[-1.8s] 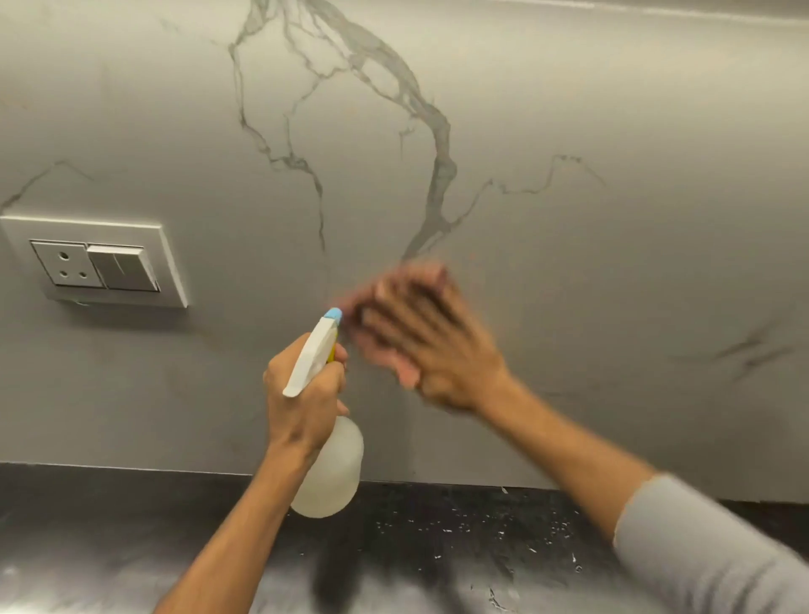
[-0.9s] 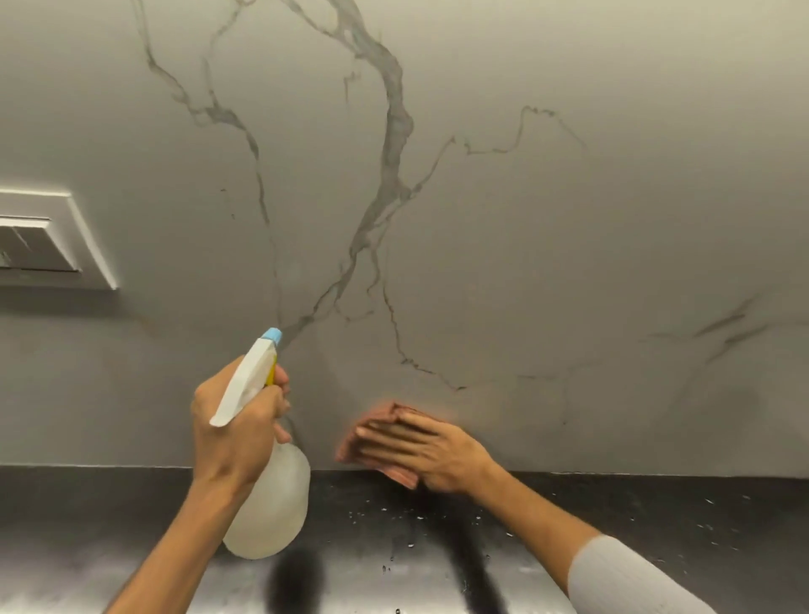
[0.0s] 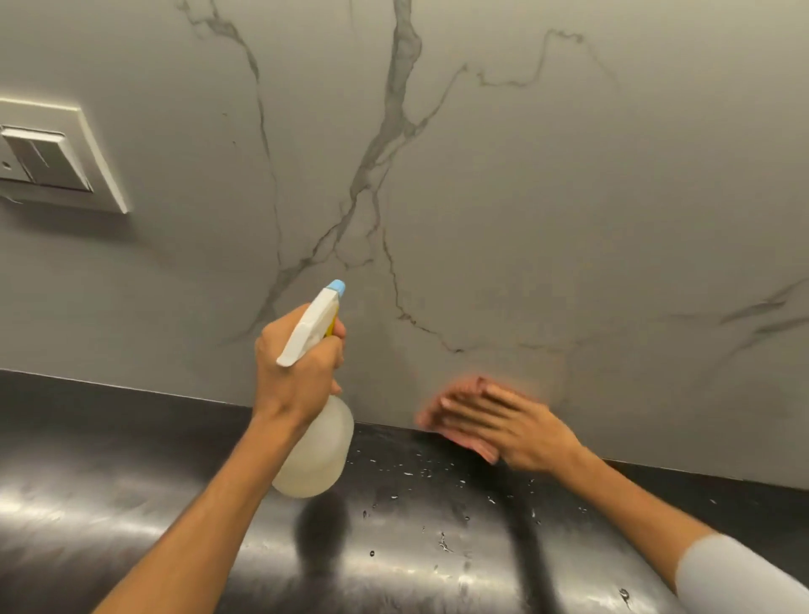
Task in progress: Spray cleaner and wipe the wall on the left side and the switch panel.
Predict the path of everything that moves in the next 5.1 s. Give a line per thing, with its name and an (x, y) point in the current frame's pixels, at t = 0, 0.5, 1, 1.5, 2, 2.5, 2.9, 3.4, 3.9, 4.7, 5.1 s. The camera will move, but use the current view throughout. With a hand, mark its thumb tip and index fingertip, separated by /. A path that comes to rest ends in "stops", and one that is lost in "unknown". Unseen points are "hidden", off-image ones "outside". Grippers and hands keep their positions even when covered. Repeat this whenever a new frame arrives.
translucent spray bottle with blue nozzle: (312, 405) (343, 390) (316, 352) (173, 302) (96, 356) (35, 382) (48, 386) (29, 385) outside outside outside
red checked cloth: (470, 418) outside (536, 18) (317, 96) (210, 202) (189, 39) (238, 370) (270, 388) (227, 284) (75, 282) (136, 303)
left hand: (333, 348)/(345, 339) (358, 339)/(376, 327) (329, 296)/(347, 282) (189, 241)/(213, 226) (118, 298)/(142, 285) (56, 326)/(82, 310) (75, 335)/(103, 323) (58, 329)/(86, 323) (22, 333)/(47, 334) outside outside/(20, 336)
right hand: (504, 432)/(449, 406) (731, 97)/outside (493, 104)/outside (324, 151)/(270, 75) (249, 232)/(181, 191) (183, 95)/(145, 11) (252, 380)/(200, 364) (287, 405)/(245, 385) (223, 303)/(199, 270) (75, 308)/(11, 269) (131, 317)/(108, 287)

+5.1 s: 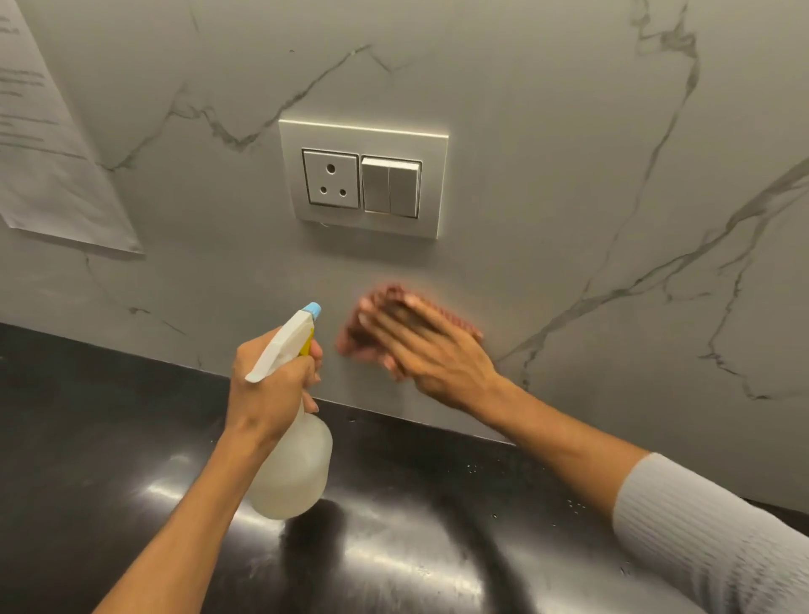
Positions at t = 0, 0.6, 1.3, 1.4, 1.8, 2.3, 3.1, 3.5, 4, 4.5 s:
translucent spray bottle with blue nozzle: (289, 423) (280, 418) (280, 403) (274, 407) (284, 425) (278, 447) (391, 413) (399, 374) (400, 380) (345, 296)
red checked cloth: (398, 327) (396, 302) (339, 366) (385, 415) (485, 307) (453, 429) (512, 376) (505, 87) outside (480, 14)
left hand: (308, 370)/(324, 358) (302, 372)/(318, 357) (299, 357)/(313, 342) (293, 363)/(309, 348) (306, 375)/(322, 359) (303, 395)/(319, 379) (411, 356)/(424, 343) (428, 310)/(442, 299) (425, 313)/(441, 305) (358, 218)/(383, 198)
right hand: (395, 341)/(371, 309) (405, 321)/(387, 281) (361, 385)/(325, 361) (410, 426)/(373, 402) (506, 324)/(488, 284) (464, 444)/(440, 417) (520, 380)/(487, 354) (541, 103)/(513, 40) outside (531, 34)/outside

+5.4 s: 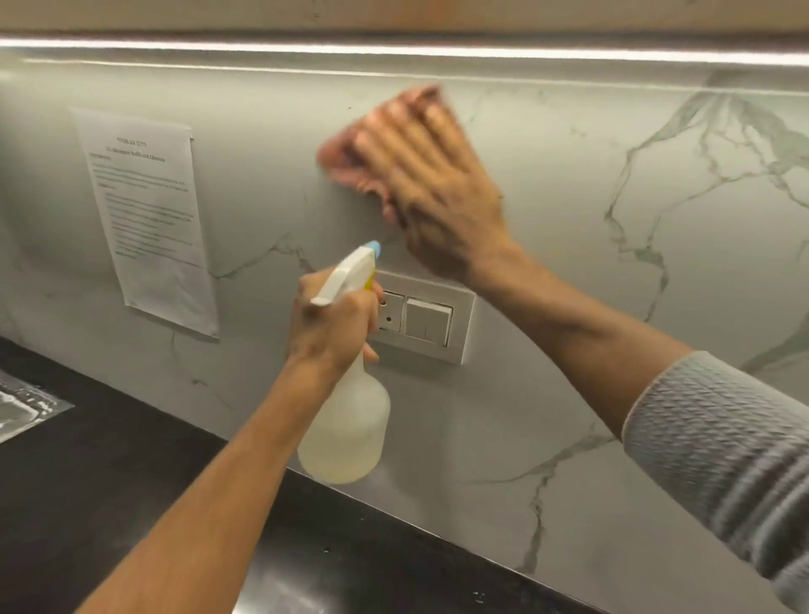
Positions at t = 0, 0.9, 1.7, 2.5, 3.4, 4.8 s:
translucent spray bottle with blue nozzle: (345, 377) (356, 426) (402, 513) (338, 572) (526, 583) outside
red checked cloth: (386, 146) (590, 160) (564, 316) (409, 468) (755, 221) outside
left hand: (370, 318)/(386, 300) (382, 382)/(401, 365) (424, 464)/(439, 455) (353, 500)/(368, 495) (542, 512)/(558, 505) outside/(743, 603)
right hand: (385, 190)/(370, 129) (605, 195)/(585, 146) (563, 347)/(570, 307) (424, 488)/(382, 463) (757, 266)/(771, 211) outside

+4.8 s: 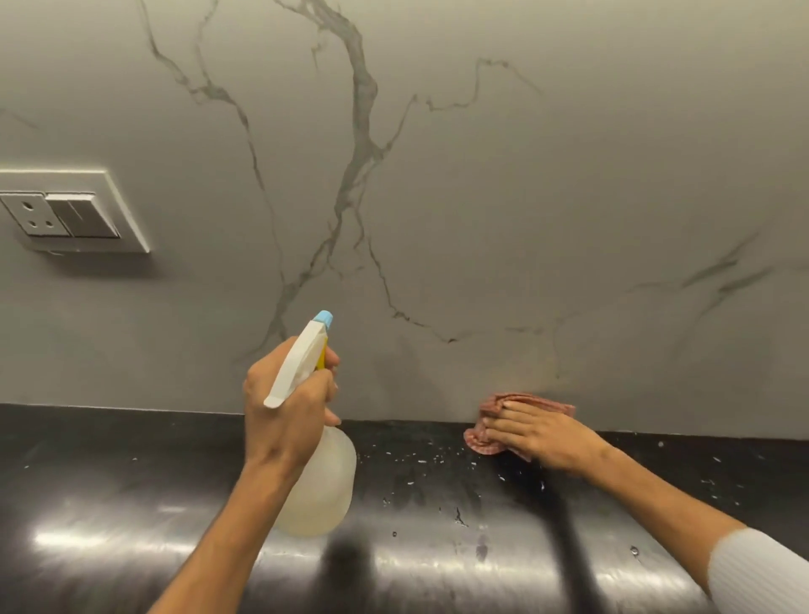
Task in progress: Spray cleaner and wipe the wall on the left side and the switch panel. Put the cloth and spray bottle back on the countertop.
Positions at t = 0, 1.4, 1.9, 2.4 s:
translucent spray bottle with blue nozzle: (312, 437) (790, 440) outside outside
red checked cloth: (512, 422) outside outside outside
left hand: (324, 384)/(341, 366) (807, 385)/outside outside outside
right hand: (518, 441)/(491, 428) outside outside outside

